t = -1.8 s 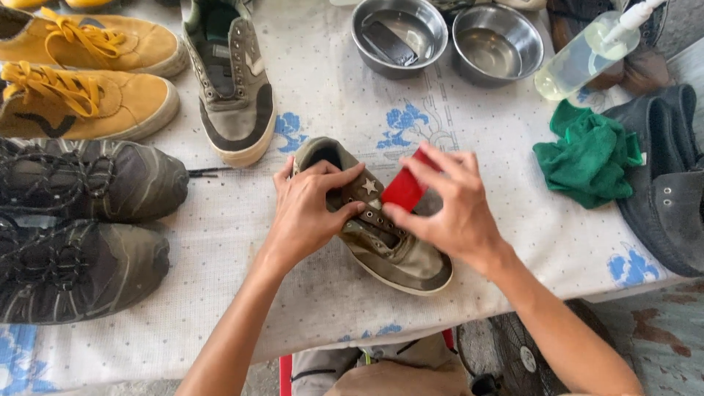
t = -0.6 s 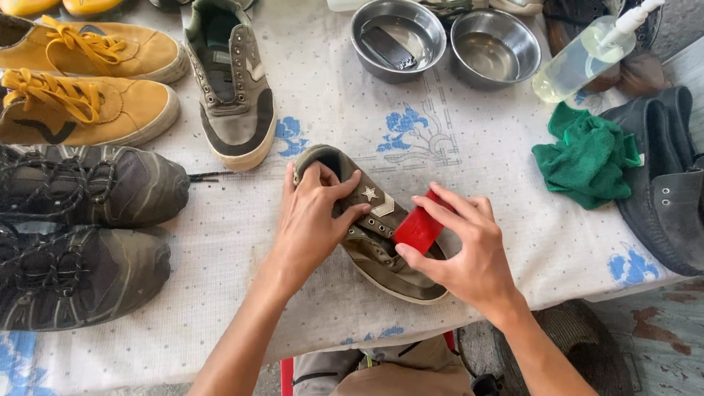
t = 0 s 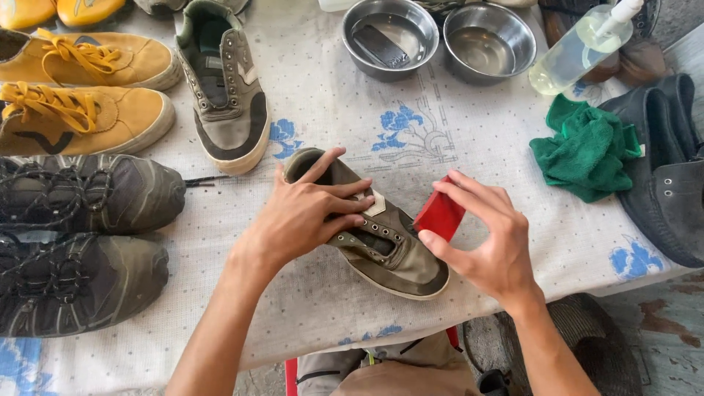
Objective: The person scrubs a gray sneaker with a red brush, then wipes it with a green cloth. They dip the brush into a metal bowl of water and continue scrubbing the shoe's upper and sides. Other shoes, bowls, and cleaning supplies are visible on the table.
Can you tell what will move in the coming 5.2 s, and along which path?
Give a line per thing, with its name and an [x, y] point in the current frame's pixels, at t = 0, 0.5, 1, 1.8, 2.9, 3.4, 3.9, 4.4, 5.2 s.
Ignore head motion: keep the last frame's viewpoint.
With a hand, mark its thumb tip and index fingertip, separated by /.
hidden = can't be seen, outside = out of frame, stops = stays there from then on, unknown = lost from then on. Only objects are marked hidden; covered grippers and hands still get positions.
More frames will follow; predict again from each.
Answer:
red scrub brush: [441, 213] [400, 215] [404, 210] [416, 217] [398, 194] [387, 211] [538, 58] [479, 28] outside
left hand: [364, 222]/[375, 201] [354, 221]/[367, 173] [351, 223]/[364, 179] stops
right hand: [424, 233]/[437, 186] [373, 247]/[393, 191] [378, 233]/[395, 193] [394, 244]/[405, 200] [373, 221]/[387, 178] [360, 239]/[373, 193] [528, 59]/[545, 34] [456, 38]/[494, 19] outside

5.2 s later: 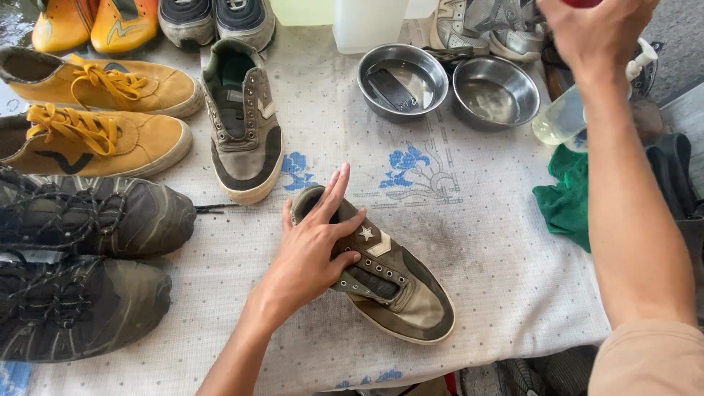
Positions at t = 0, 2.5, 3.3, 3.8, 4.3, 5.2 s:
red scrub brush: [581, 3] hidden [401, 202] [361, 225] [370, 208] [387, 219]
left hand: [358, 258]/[366, 214] [355, 259]/[354, 211] [353, 260]/[351, 212] [350, 273]/[355, 222] [362, 301]/[349, 209] [357, 288]/[350, 211]

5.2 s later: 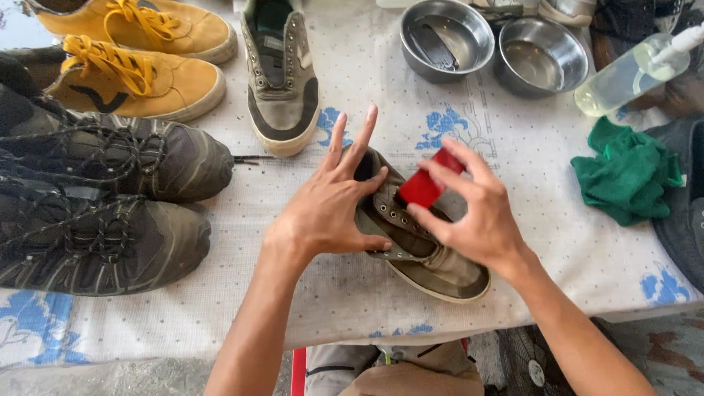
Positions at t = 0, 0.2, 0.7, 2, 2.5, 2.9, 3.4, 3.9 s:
red scrub brush: [430, 180] [428, 180] [442, 193] [443, 221] [433, 187] [435, 192] [426, 200] [422, 190]
left hand: [394, 248]/[388, 172] [393, 249]/[388, 172] [395, 249]/[388, 172] [393, 250]/[388, 173] [392, 252]/[389, 175] [392, 256]/[397, 184] [396, 257]/[402, 198] [393, 264]/[386, 208]
right hand: [406, 225]/[413, 176] [406, 225]/[413, 176] [424, 221]/[435, 173] [432, 242]/[437, 194] [421, 220]/[426, 173] [439, 221]/[429, 168] [428, 226]/[414, 183] [430, 231]/[406, 189]

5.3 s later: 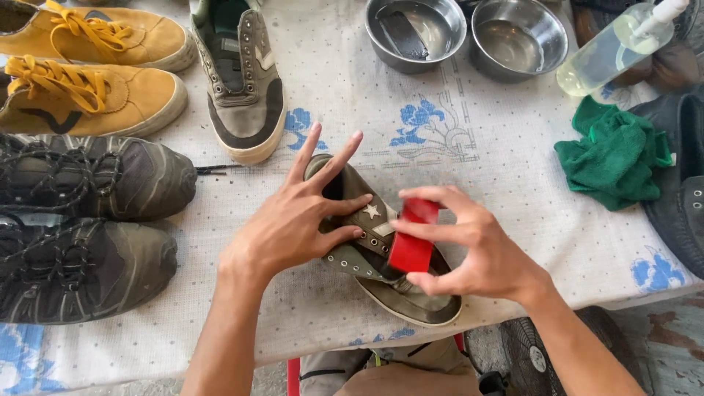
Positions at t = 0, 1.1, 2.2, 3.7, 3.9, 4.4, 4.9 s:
red scrub brush: [414, 235] [390, 232] [443, 231] [435, 241] [451, 215] [445, 239] [431, 225]
left hand: [364, 232]/[370, 196] [359, 232]/[371, 183] [361, 232]/[370, 183] [364, 230]/[370, 182] [364, 229]/[370, 181] [365, 229]/[372, 180] [366, 229]/[377, 183]
right hand: [411, 274]/[395, 221] [375, 262]/[384, 207] [411, 283]/[420, 228] [423, 278]/[422, 228] [441, 265]/[435, 210] [460, 280]/[426, 244] [445, 269]/[417, 238]

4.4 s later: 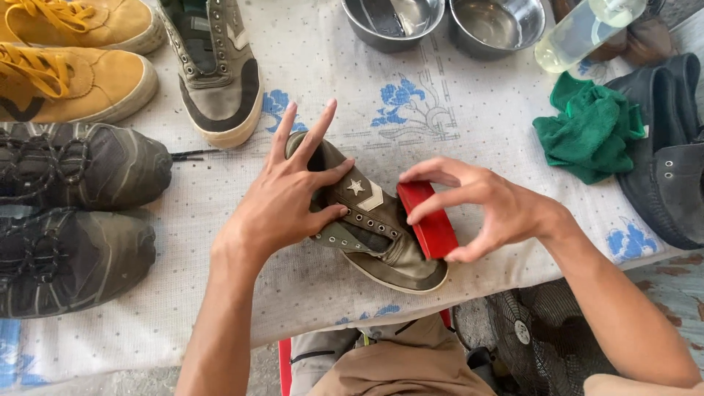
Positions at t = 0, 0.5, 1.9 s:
red scrub brush: [427, 218] [413, 205] [425, 249]
left hand: [348, 212]/[354, 162] [349, 211]/[359, 166] [360, 178]/[383, 139]
right hand: [442, 258]/[408, 223] [428, 248]/[399, 218] [434, 292]/[404, 207]

